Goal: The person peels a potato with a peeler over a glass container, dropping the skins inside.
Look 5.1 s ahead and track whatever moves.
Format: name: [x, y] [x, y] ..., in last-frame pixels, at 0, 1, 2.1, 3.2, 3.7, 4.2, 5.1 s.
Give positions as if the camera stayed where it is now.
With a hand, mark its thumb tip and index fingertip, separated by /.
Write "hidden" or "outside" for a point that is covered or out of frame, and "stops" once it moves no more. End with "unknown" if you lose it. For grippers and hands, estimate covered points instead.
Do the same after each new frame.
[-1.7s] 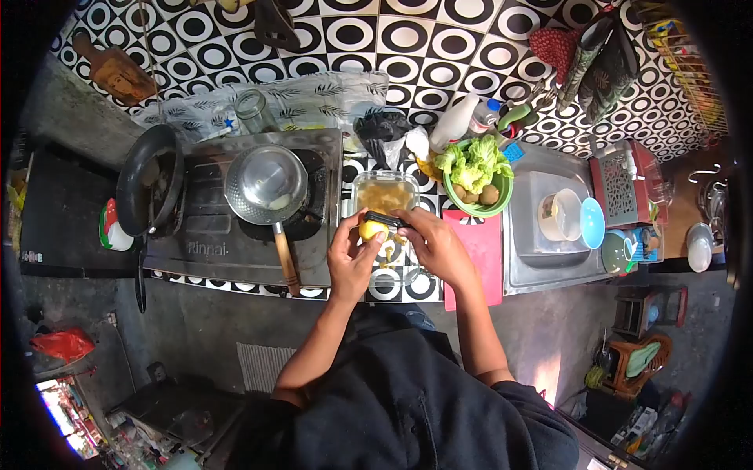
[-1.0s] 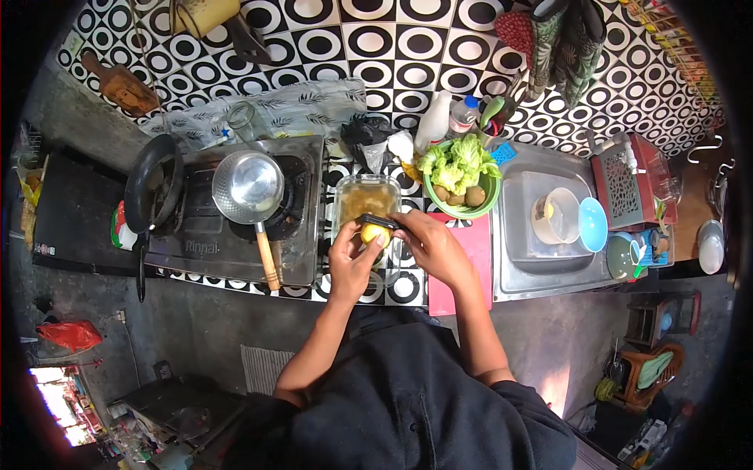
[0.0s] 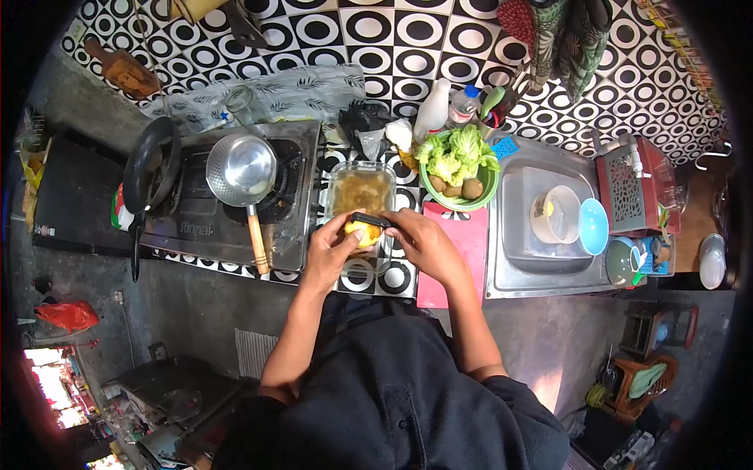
partly peeled yellow potato: [362, 234] [288, 232] [299, 240] [338, 253] [331, 259] [317, 253] [274, 227]
black vegetable peeler: [372, 220] [294, 221] [309, 229] [346, 239] [337, 245] [322, 239] [277, 218]
left hand: [362, 230]/[365, 211] [287, 232]/[287, 217] [296, 237]/[301, 226] [332, 250]/[337, 236] [324, 256]/[332, 242] [313, 253]/[316, 236] [281, 235]/[266, 221]
right hand: [389, 233]/[386, 218] [307, 235]/[304, 217] [323, 244]/[319, 226] [361, 254]/[356, 234] [355, 258]/[349, 238] [340, 253]/[335, 234] [290, 234]/[288, 216]

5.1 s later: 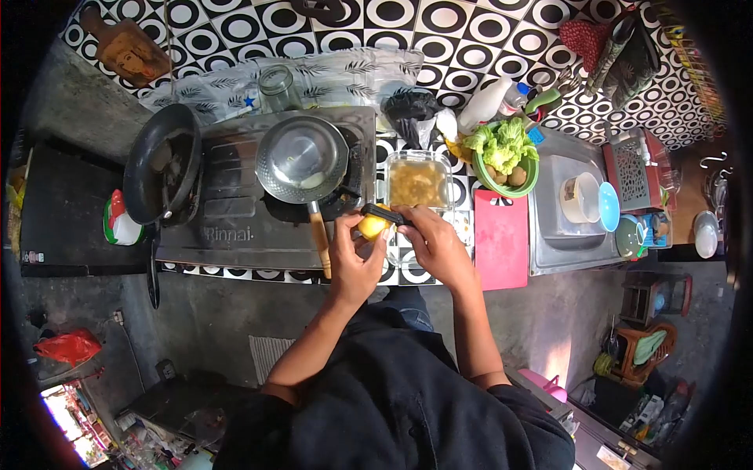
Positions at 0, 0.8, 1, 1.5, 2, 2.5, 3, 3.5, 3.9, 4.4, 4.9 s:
partly peeled yellow potato: [375, 224] [365, 227] [378, 224] [427, 211] [461, 210] [466, 215] [430, 211] [381, 211] [365, 218] [373, 215] [424, 206]
black vegetable peeler: [384, 214] [378, 215] [393, 212] [443, 199] [476, 198] [478, 201] [441, 195] [393, 197] [383, 211] [392, 208] [440, 196]
left hand: [385, 232]/[366, 218] [374, 245]/[367, 202] [388, 242]/[378, 202] [434, 227]/[421, 186] [469, 224]/[455, 194] [475, 228]/[459, 198] [441, 225]/[424, 191] [391, 228]/[377, 189] [373, 235]/[362, 196] [381, 234]/[370, 193] [433, 222]/[422, 185]
right hand: [403, 231]/[399, 210] [392, 233]/[387, 211] [407, 231]/[403, 210] [455, 215]/[452, 197] [487, 211]/[483, 196] [490, 214]/[483, 199] [453, 209]/[448, 194] [405, 214]/[404, 196] [392, 229]/[393, 212] [403, 229]/[406, 215] [455, 216]/[456, 201]

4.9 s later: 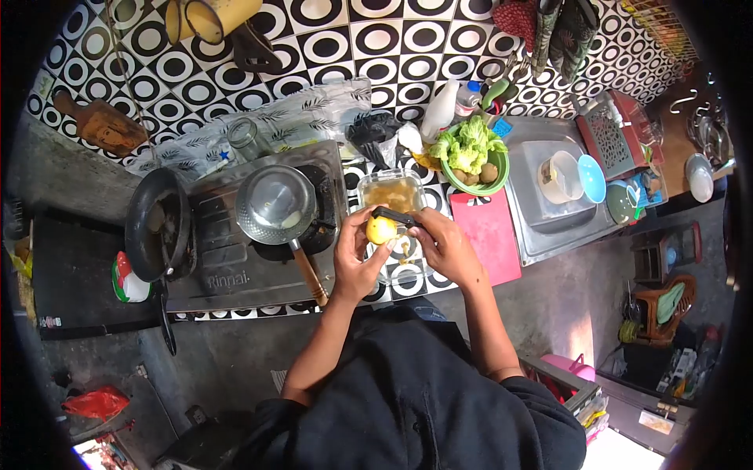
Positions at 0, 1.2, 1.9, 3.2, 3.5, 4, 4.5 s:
partly peeled yellow potato: [381, 229] [412, 225] [364, 237] [373, 237] [401, 229] [431, 225] [435, 218]
black vegetable peeler: [395, 216] [410, 209] [369, 219] [385, 222] [416, 214] [441, 210] [444, 202]
left hand: [392, 242]/[376, 210] [421, 232]/[400, 217] [371, 247]/[357, 224] [382, 250]/[367, 225] [410, 239]/[395, 217] [442, 234]/[421, 213] [446, 228]/[425, 207]
right hand: [413, 231]/[412, 217] [430, 218]/[423, 204] [387, 234]/[385, 217] [402, 236]/[402, 222] [434, 229]/[431, 213] [459, 221]/[454, 206] [462, 214]/[458, 200]

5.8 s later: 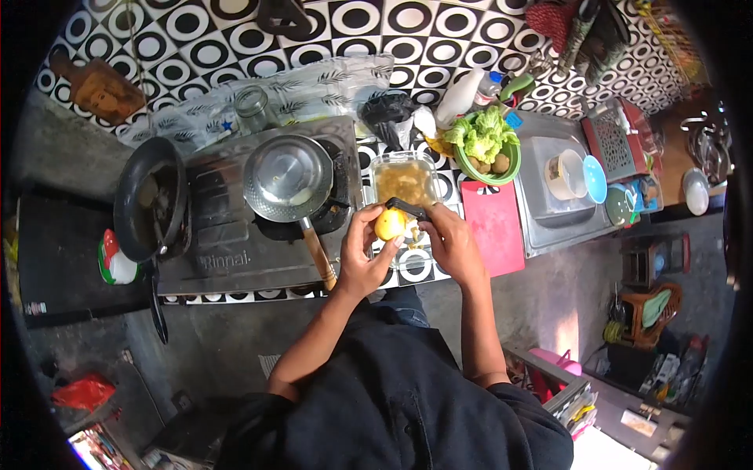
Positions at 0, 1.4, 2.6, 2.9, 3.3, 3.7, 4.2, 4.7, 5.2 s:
partly peeled yellow potato: [391, 224] [400, 227] [370, 216] [366, 217] [358, 221] [353, 228] [387, 229] [425, 213] [450, 209]
black vegetable peeler: [408, 208] [412, 185] [398, 188] [398, 186] [396, 184] [398, 184] [410, 174] [447, 194] [459, 196]
left hand: [398, 238]/[380, 209] [413, 236]/[390, 218] [383, 227]/[361, 205] [378, 229]/[357, 205] [371, 235]/[352, 208] [364, 243]/[350, 216] [383, 235]/[383, 215] [436, 225]/[420, 200] [462, 215]/[442, 194]
right hand: [425, 226]/[423, 210] [429, 191]/[424, 183] [413, 192]/[411, 182] [414, 193]/[410, 181] [407, 199]/[411, 180] [407, 197]/[411, 181] [422, 184]/[422, 176] [466, 208]/[458, 202] [479, 207]/[469, 197]

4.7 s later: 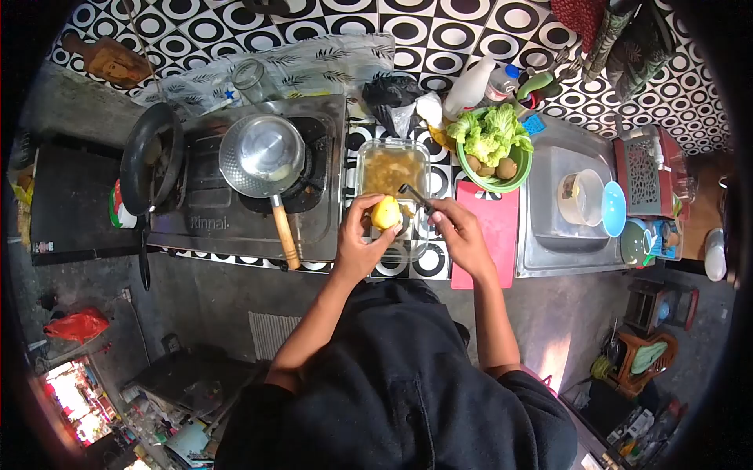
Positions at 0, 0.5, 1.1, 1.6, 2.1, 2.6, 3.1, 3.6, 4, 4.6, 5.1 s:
partly peeled yellow potato: [386, 213] [411, 215] [395, 215] [337, 228] [280, 243] [261, 248] [285, 246] [327, 229] [338, 244] [339, 239] [340, 235]
black vegetable peeler: [416, 196] [423, 202] [405, 201] [344, 215] [291, 230] [268, 232] [289, 234] [383, 184] [382, 181] [385, 179] [386, 176]
left hand: [397, 227]/[382, 198] [422, 224]/[405, 196] [404, 222]/[390, 199] [342, 238]/[334, 212] [282, 252]/[278, 224] [267, 266]/[258, 233] [301, 262]/[280, 226] [346, 242]/[321, 214] [357, 252]/[329, 231] unknown
right hand: [435, 215]/[429, 206] [444, 219]/[436, 205] [427, 217]/[421, 200] [368, 229]/[364, 213] [312, 241]/[309, 228] [286, 251]/[282, 237] [307, 251]/[303, 234] [398, 194]/[399, 184] [397, 185]/[397, 173] [401, 184]/[397, 169] [399, 186]/[401, 175]

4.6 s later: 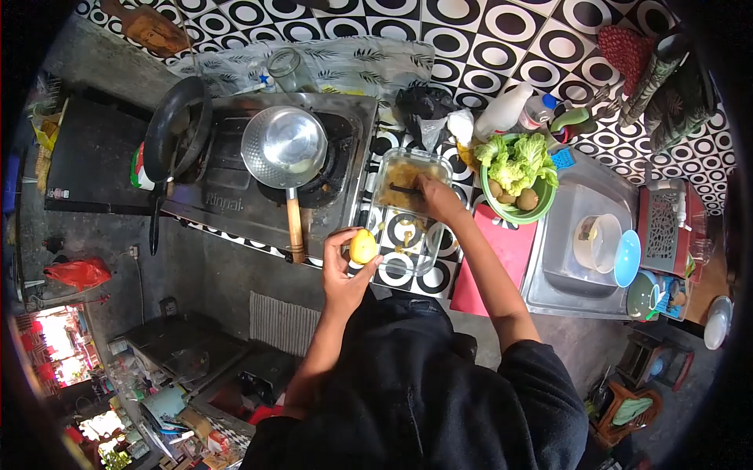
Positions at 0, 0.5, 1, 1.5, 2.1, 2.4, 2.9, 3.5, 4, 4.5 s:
partly peeled yellow potato: [345, 244] [346, 241] [324, 226] [360, 222] [390, 227] [407, 229] [430, 237] [406, 240] [345, 233] [319, 223]
black vegetable peeler: [405, 189] [406, 187] [409, 169] [372, 212] [406, 213] [421, 218] [445, 226] [420, 229] [351, 222] [326, 217]
right hand: [420, 197]/[418, 182] [417, 199]/[421, 188] [419, 185]/[421, 172] [379, 243]/[379, 212] [413, 245]/[416, 214] [434, 248]/[433, 217] [460, 253]/[459, 223] [436, 255]/[433, 225] [368, 249]/[364, 215] [342, 243]/[340, 214]

